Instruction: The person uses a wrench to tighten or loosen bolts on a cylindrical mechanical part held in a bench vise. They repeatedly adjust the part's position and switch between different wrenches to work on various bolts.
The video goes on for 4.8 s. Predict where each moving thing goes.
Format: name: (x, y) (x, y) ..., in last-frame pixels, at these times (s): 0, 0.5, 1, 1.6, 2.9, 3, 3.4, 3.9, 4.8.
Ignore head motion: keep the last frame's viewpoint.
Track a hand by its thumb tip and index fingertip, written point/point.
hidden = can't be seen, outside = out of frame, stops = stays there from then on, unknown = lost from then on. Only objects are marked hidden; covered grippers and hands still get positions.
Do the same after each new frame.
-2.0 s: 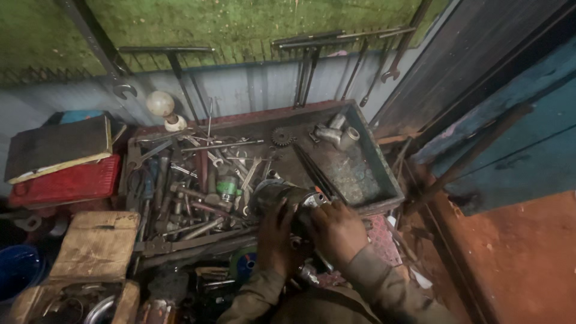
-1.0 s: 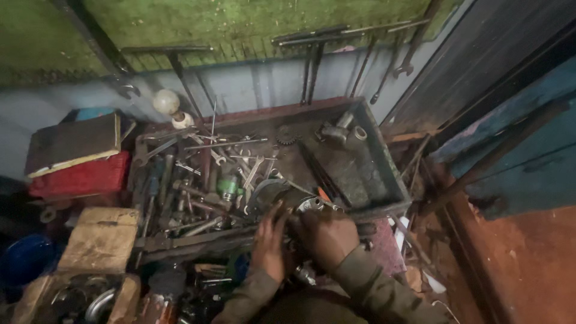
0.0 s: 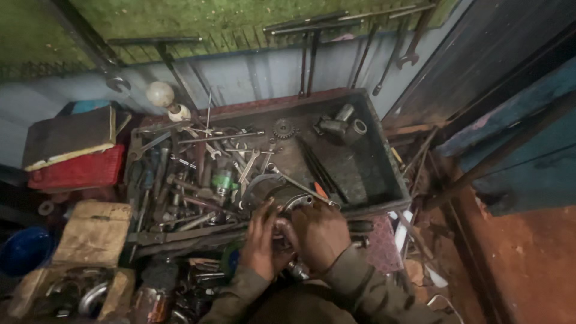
cylindrical metal starter motor: (280, 200) (281, 199) (288, 206) stops
long dark-shafted hand tool: (324, 170) (324, 170) (321, 171) (314, 165) (375, 241) (368, 239) (355, 260) (338, 272) (317, 255)
left hand: (294, 249)/(275, 204) (291, 254)/(279, 204) (306, 247)/(279, 202) (306, 247)/(278, 204) (301, 249)/(279, 205) (300, 248)/(278, 203) (303, 252)/(278, 205) (302, 250)/(279, 207) (296, 251)/(279, 206)
right hand: (283, 226)/(297, 223) (283, 222)/(297, 222) (334, 198)/(335, 187) (312, 187)/(326, 193) (393, 249)/(395, 236) (392, 248)/(394, 234) (380, 276)/(374, 268) (365, 311)/(365, 293) (310, 271)/(313, 245)

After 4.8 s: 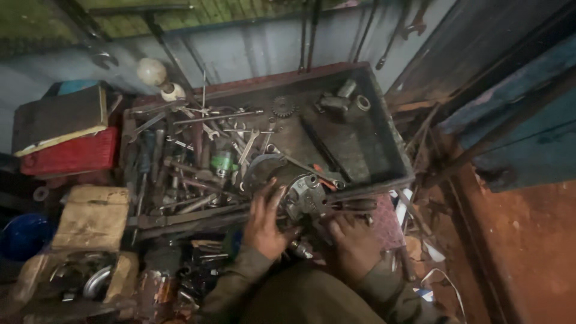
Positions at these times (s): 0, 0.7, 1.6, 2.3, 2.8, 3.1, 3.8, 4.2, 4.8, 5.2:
left hand: (300, 231)/(282, 186) (305, 228)/(283, 186) (294, 223)/(282, 182) (298, 226)/(287, 182) (299, 225)/(285, 181) (298, 221)/(285, 176) (300, 222)/(290, 174) (281, 202)/(290, 173) (285, 193)/(292, 174) (283, 197)/(291, 176)
right hand: (314, 250)/(318, 224) (309, 236)/(314, 223) (314, 241)/(315, 224) (311, 236)/(315, 219) (311, 238)/(317, 222) (303, 230)/(313, 225) (301, 233)/(314, 217) (300, 225)/(311, 220) (301, 238)/(313, 221) (304, 233)/(311, 221)

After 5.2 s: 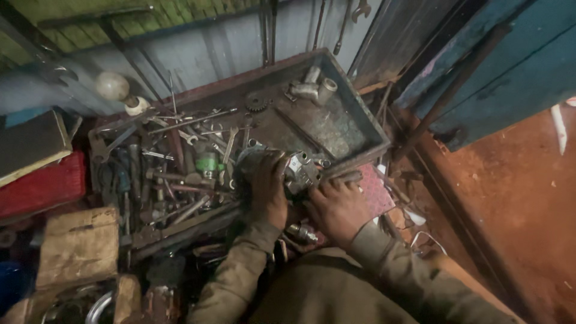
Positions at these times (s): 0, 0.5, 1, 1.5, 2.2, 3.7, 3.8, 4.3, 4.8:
long dark-shafted hand tool: hidden hidden hidden hidden hidden hidden hidden (320, 210) (300, 130)
left hand: (281, 181)/(286, 156) (283, 177)/(286, 155) (282, 182)/(286, 154) (286, 180)/(288, 159) (280, 183)/(285, 160) (282, 194)/(285, 154) (305, 205)/(284, 157) (315, 198)/(285, 155) (314, 200)/(287, 159)
right hand: (310, 208)/(313, 196) (310, 207)/(318, 198) (316, 211)/(320, 199) (312, 213)/(316, 196) (310, 209)/(314, 197) (305, 203)/(313, 200) (307, 205)/(313, 195) (307, 200)/(314, 193) (310, 163)/(316, 148)

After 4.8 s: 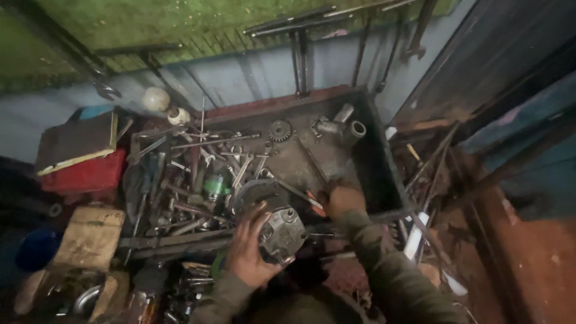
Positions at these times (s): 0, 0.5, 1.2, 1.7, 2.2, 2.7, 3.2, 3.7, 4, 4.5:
cylindrical metal starter motor: (272, 221) (274, 220) (265, 223) (262, 224) stops
long dark-shafted hand tool: (316, 169) (319, 168) (348, 215) (331, 237) hidden hidden hidden hidden hidden hidden
left hand: (290, 259)/(268, 212) (294, 258)/(267, 211) (287, 259)/(262, 210) (278, 261)/(259, 210) (282, 260)/(259, 212) (278, 261)/(260, 212) (275, 254)/(260, 211) (274, 260)/(261, 216) (278, 263)/(261, 214) (269, 258)/(260, 214)
right hand: (317, 207)/(329, 192) (331, 188)/(337, 188) (397, 223)/(389, 209) (327, 254)/(325, 239) (298, 247)/(308, 215) (286, 225)/(293, 210) (299, 233)/(298, 223) (292, 214)/(301, 210) (298, 231)/(297, 215) (286, 226)/(303, 225)

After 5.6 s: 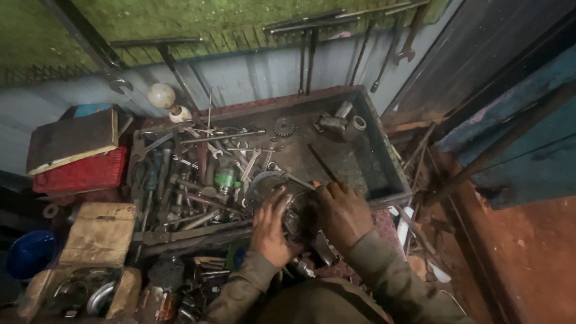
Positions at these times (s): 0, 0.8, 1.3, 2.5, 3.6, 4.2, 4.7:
cylindrical metal starter motor: (284, 205) (288, 206) (288, 208) (305, 196) (308, 204) (310, 204) (309, 199)
long silver ring wrench: (301, 181) (301, 181) (301, 181) (304, 182) (308, 188) (351, 151) (376, 168)
left hand: (303, 238)/(288, 193) (299, 238)/(290, 193) (310, 235)/(288, 193) (317, 209)/(317, 187) (323, 206)/(311, 187) (318, 210)/(323, 190) (333, 210)/(325, 190)
right hand: (314, 204)/(321, 190) (312, 197)/(319, 192) (317, 203)/(320, 193) (321, 194)/(323, 183) (321, 200)/(327, 188) (359, 185)/(352, 184) (360, 187)/(351, 192)

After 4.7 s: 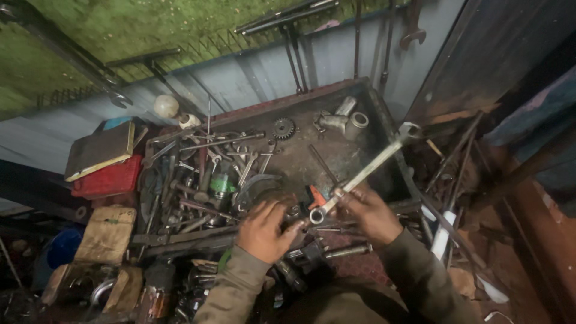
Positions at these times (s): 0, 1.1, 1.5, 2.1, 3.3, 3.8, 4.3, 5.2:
cylindrical metal starter motor: (273, 211) (270, 214) (272, 216) (275, 212) (269, 215) (269, 218) (264, 217) (252, 209)
long silver ring wrench: (364, 175) (340, 217) (342, 211) (348, 223) (391, 195) (393, 196) (379, 206) (313, 242)
left hand: (299, 223)/(291, 201) (283, 207)/(282, 200) (281, 208)/(280, 199) (293, 219)/(280, 202) (283, 224)/(292, 200) (283, 219)/(284, 204) (282, 222)/(285, 207) (281, 221)/(278, 197)
right hand: (344, 196)/(337, 201) (315, 237)/(304, 231) (324, 237)/(333, 217) (327, 216)/(321, 214) (357, 180)/(370, 183) (357, 184)/(368, 185) (349, 194)/(356, 196) (302, 227)/(311, 228)

